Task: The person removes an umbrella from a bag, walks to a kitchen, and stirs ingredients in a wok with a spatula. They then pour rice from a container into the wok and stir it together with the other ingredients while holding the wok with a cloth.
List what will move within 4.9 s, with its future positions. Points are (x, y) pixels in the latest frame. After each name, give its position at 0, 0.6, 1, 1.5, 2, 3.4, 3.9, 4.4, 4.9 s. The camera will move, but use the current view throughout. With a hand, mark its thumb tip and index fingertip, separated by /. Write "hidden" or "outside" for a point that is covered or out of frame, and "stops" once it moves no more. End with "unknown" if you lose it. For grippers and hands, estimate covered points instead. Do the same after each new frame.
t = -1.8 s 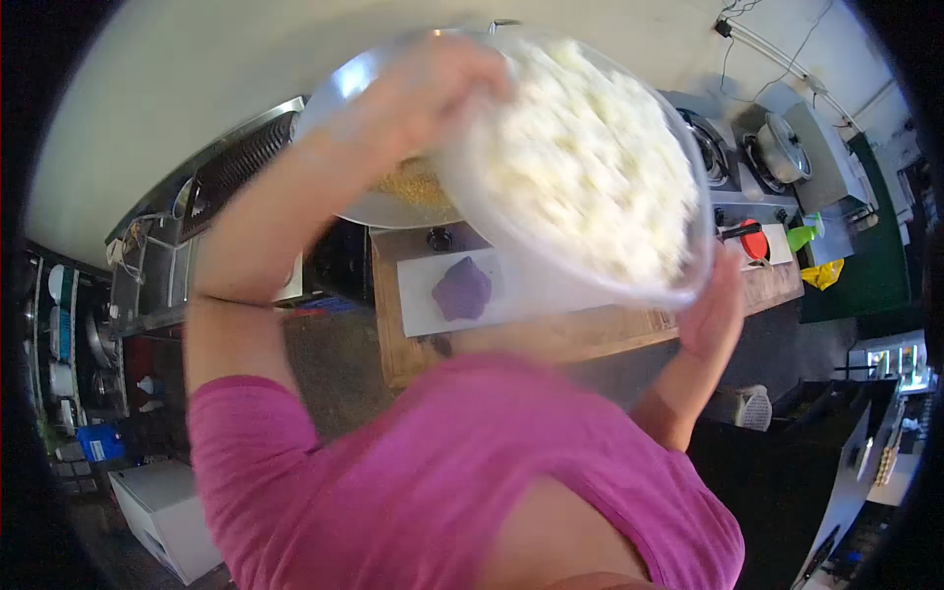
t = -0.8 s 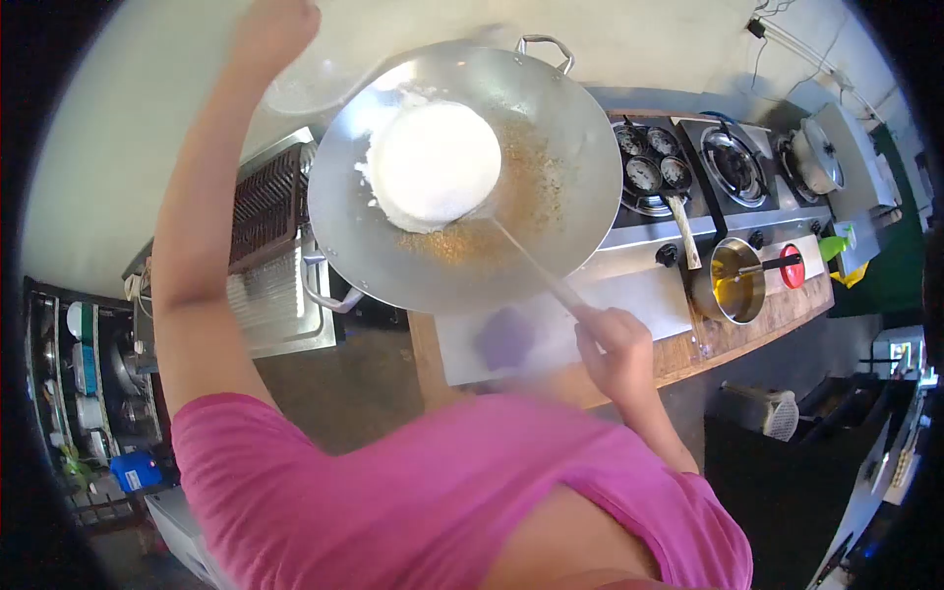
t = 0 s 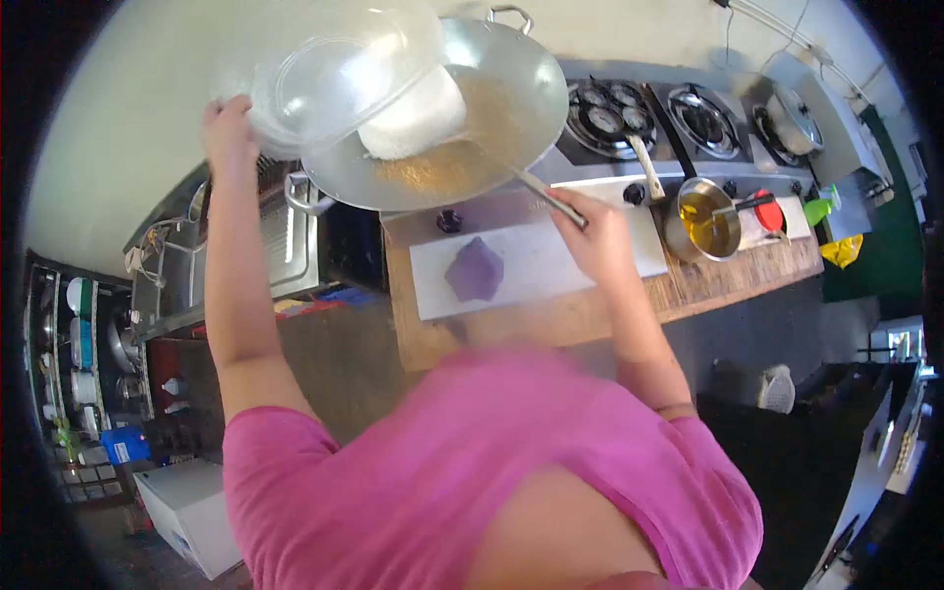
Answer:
clear plastic container: (332, 71) (519, 301) (618, 255) stops
long metal spatula: (516, 173) (535, 135) (529, 133) (499, 131) (439, 110) (393, 93) (329, 81) (362, 136) (381, 56)
purple cloth: (475, 271) (475, 271) (475, 271) (475, 267) (362, 275) (318, 200) stops
cooked white rice: (413, 114) (413, 114) (413, 114) (413, 114) (413, 114) (407, 118) (395, 130) (408, 127) (411, 129)
left hand: (243, 96)/(233, 97) (443, 312)/(435, 296) (577, 263)/(567, 257) (495, 279)/(476, 254) (344, 268)/(351, 258) (286, 199)/(276, 198) (286, 188)/(275, 205) stops
right hand: (561, 210)/(559, 190) (575, 127)/(568, 110) (568, 120)/(565, 106) (509, 115)/(510, 106) (455, 37)/(463, 70) (396, 41)/(407, 57) (343, 29)/(362, 44) (377, 103)/(398, 123) outside/(406, 15)

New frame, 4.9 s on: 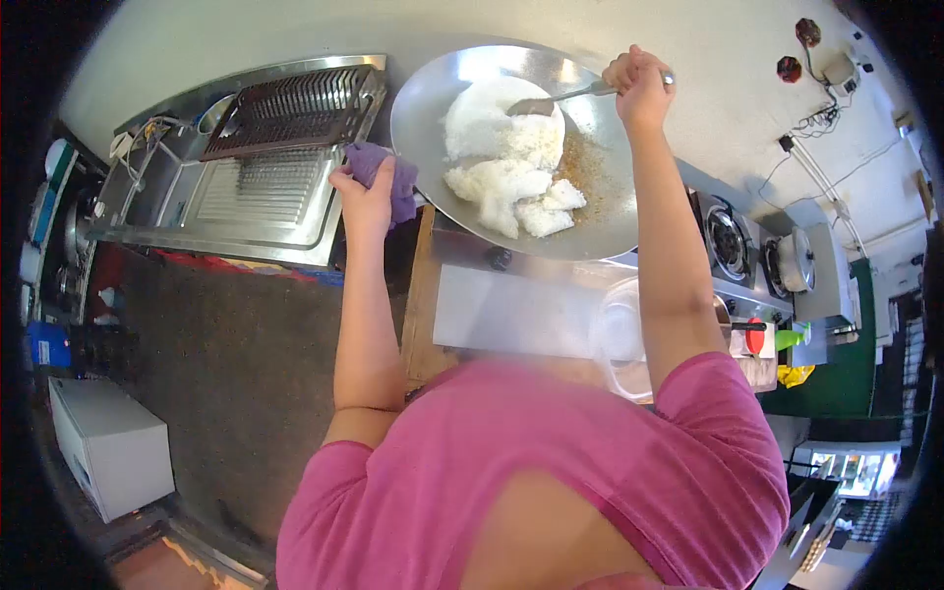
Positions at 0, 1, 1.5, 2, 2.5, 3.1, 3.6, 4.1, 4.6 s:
long metal spatula: (584, 91) (567, 98) (595, 68) (551, 121) (544, 85) (559, 56) (609, 82) (617, 124) (566, 118)
right hand: (631, 48)/(635, 75) (597, 46)/(599, 65) (657, 53)/(652, 71) (592, 88)/(597, 107) (576, 41)/(574, 50) (611, 19)/(602, 29) (692, 47)/(678, 48) (674, 96)/(666, 99) (608, 90)/(605, 111)

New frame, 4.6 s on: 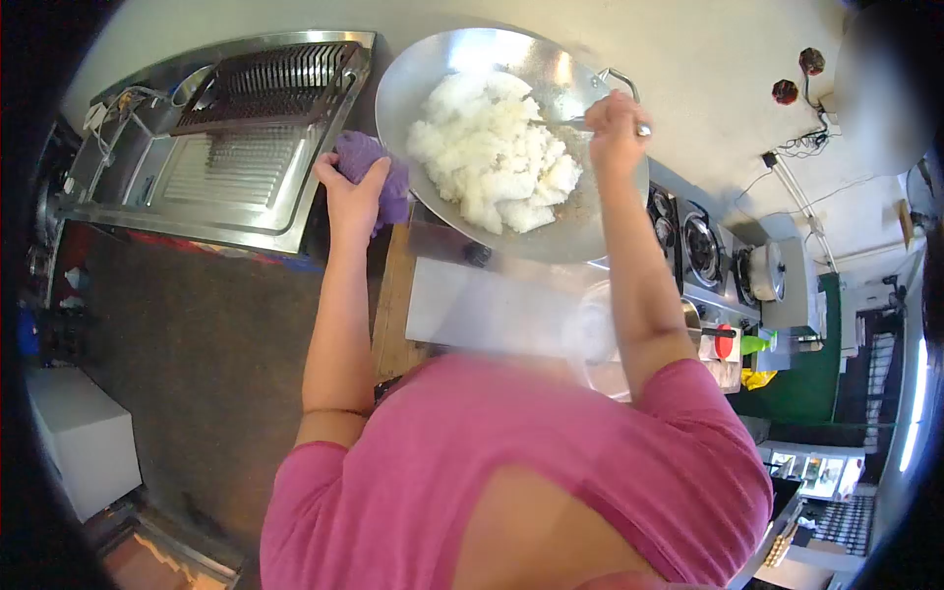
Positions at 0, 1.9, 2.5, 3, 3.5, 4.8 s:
long metal spatula: (575, 122) (587, 127) (591, 109) (562, 126) (549, 158) (421, 194)
cooked white rice: (491, 152) (491, 145) (488, 152) (487, 149) (468, 152) (447, 131)
left hand: (383, 157)/(341, 153) (378, 153)/(339, 143) (381, 155)/(345, 143) (381, 153)/(341, 147) (376, 149)/(341, 153) (384, 147)/(389, 147)
right hand: (623, 100)/(616, 121) (643, 108)/(632, 131) (631, 81)/(630, 87) (628, 98)/(619, 125) (646, 152)/(630, 187) (371, 261)/(398, 259)

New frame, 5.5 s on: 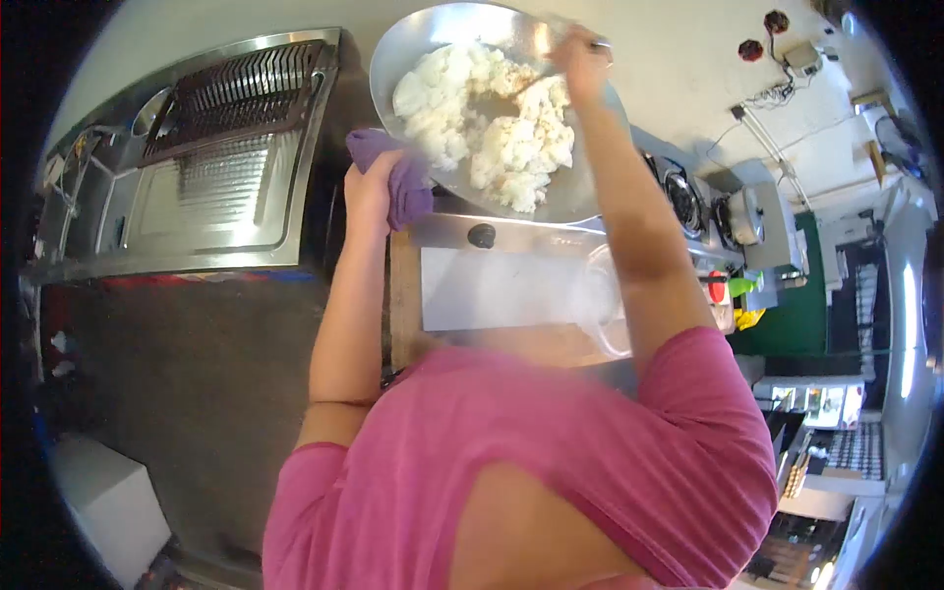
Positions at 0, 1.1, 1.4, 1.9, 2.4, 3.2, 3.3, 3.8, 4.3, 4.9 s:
long metal spatula: (543, 71) (594, 68) (590, 68) (568, 104) (576, 118) (621, 121) (590, 125) (642, 104) (601, 85) (554, 63)
purple cloth: (392, 174) (379, 149) (379, 144) (379, 146) (378, 147) (382, 149) (381, 154) stops
cooked white rice: (484, 124) (501, 121) (491, 135) (502, 124) (507, 124) (490, 140) (486, 136) (488, 133) (503, 113) (480, 130)
left hand: (397, 147)/(397, 145) (373, 124)/(378, 127) (375, 121)/(378, 123) (375, 119)/(373, 120) (378, 120)/(373, 122) (380, 125)/(379, 126) (381, 129)/(381, 130) stops
right hand: (572, 27)/(559, 41) (662, 41)/(659, 63) (647, 40)/(637, 43) (617, 87)/(617, 108) (641, 116)/(643, 140) (671, 96)/(666, 107) (644, 105)/(638, 114) (712, 80)/(703, 100) (672, 74)/(662, 97) (607, 32)/(600, 46)

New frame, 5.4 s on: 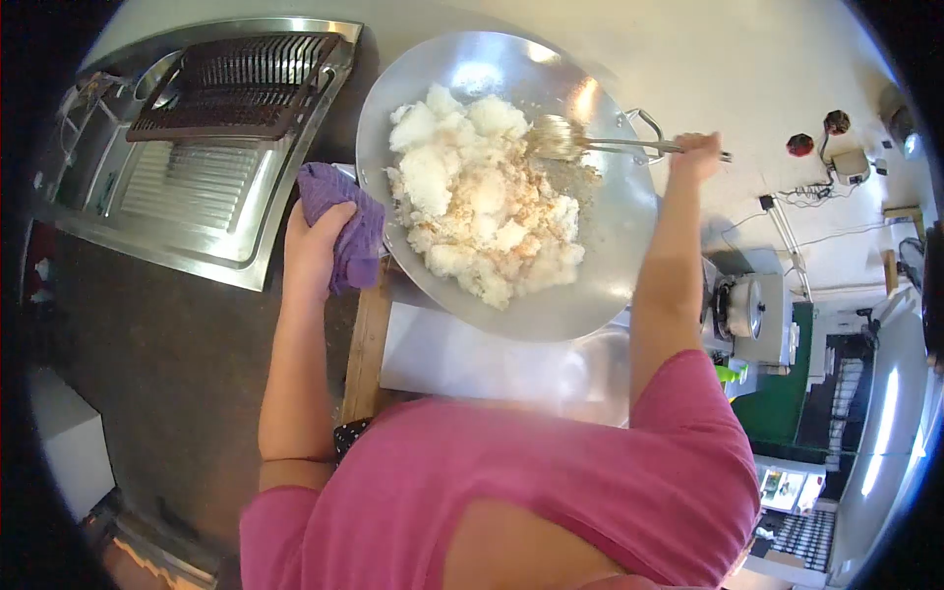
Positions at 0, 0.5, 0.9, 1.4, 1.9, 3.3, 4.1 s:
long metal spatula: (627, 143) (592, 179) (519, 252) (495, 299) (399, 264) (586, 227) (685, 268)
cooked white rice: (481, 196) (484, 196) (461, 225) (423, 238) (443, 210) (460, 198) (484, 190)
right hand: (715, 131)/(704, 144) (714, 207)/(699, 222) (638, 304)/(640, 316) (564, 351)/(561, 358) (333, 316)/(352, 319) (621, 235)/(627, 262) (782, 274)/(767, 283)

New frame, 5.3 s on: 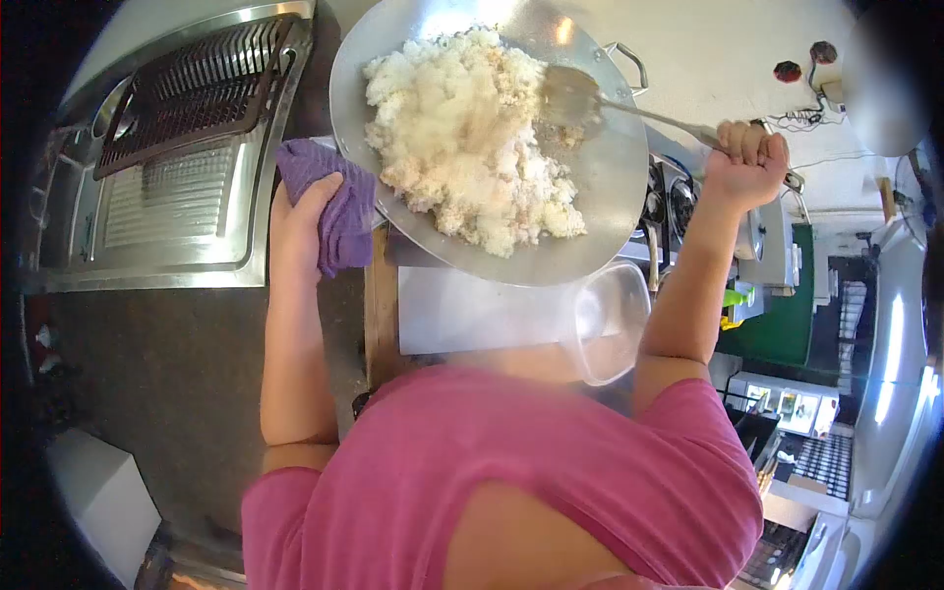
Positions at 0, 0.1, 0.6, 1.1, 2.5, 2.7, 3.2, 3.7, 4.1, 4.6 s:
long metal spatula: (664, 121) (663, 132) (608, 121) (544, 166) (436, 304) (430, 255) (530, 406) (443, 210) (403, 303) (639, 106)
cooked white rice: (468, 140) (468, 139) (466, 145) (450, 161) (429, 178) (415, 161) (343, 290) (440, 151) (428, 198) (478, 143)
left hand: (333, 172)/(331, 159) (330, 168)/(327, 158) (330, 165)/(330, 153) (333, 167)/(334, 163) (338, 177)/(342, 171) (338, 182)/(341, 175) (340, 179)/(341, 174) (343, 185)/(345, 179) (344, 182)/(346, 172) (339, 188)/(337, 174)
right hand: (781, 136)/(764, 158) (752, 126)/(742, 143) (708, 123)/(693, 147) (611, 159)/(613, 173) (405, 409)/(443, 409) (364, 240)/(402, 252) outside/(657, 560) (401, 214)/(430, 217) (378, 399)/(410, 401) (796, 120)/(767, 126)

